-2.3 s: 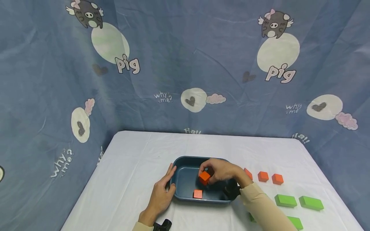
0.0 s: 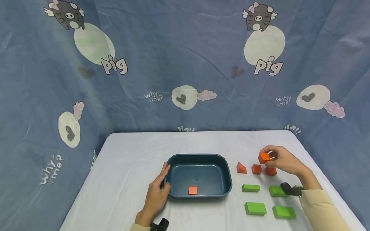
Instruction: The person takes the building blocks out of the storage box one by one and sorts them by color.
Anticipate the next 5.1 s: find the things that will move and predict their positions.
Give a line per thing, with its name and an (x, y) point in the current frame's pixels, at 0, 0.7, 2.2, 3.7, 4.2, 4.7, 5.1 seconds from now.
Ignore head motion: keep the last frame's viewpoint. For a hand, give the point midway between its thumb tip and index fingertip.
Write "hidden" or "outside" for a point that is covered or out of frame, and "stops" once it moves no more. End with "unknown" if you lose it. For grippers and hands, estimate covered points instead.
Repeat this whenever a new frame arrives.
orange cube block: (264, 158) (281, 163) (286, 171) (283, 173) stops
right hand: (256, 160) (272, 164) (279, 172) (250, 152) (229, 145) (213, 145) (202, 149)

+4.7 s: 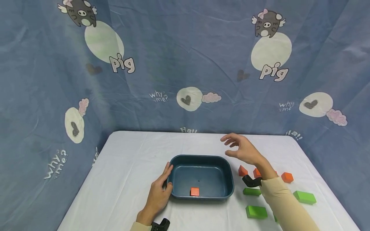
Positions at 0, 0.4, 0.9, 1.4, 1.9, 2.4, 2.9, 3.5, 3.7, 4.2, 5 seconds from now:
orange cube block: (195, 192) (195, 192) (195, 192) (195, 192) (195, 192) (195, 192) (195, 192) (195, 192) (195, 191) (193, 190) (201, 174)
right hand: (217, 147) (206, 150) (193, 157) (186, 163) (183, 170) (182, 181) (185, 188) (190, 192) (190, 193) (189, 192) (196, 175)

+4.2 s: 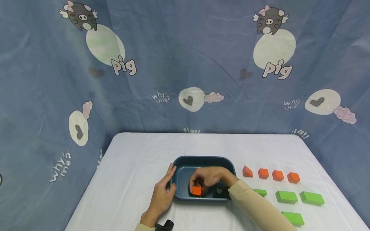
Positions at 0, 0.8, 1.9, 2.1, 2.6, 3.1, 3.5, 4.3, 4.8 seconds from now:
orange cube block: (197, 191) (204, 175) (249, 160) (256, 159) (278, 158) (294, 160) (307, 164) (313, 173) (311, 178)
right hand: (192, 192) (199, 176) (242, 160) (249, 160) (270, 159) (285, 160) (298, 165) (304, 173) (304, 177)

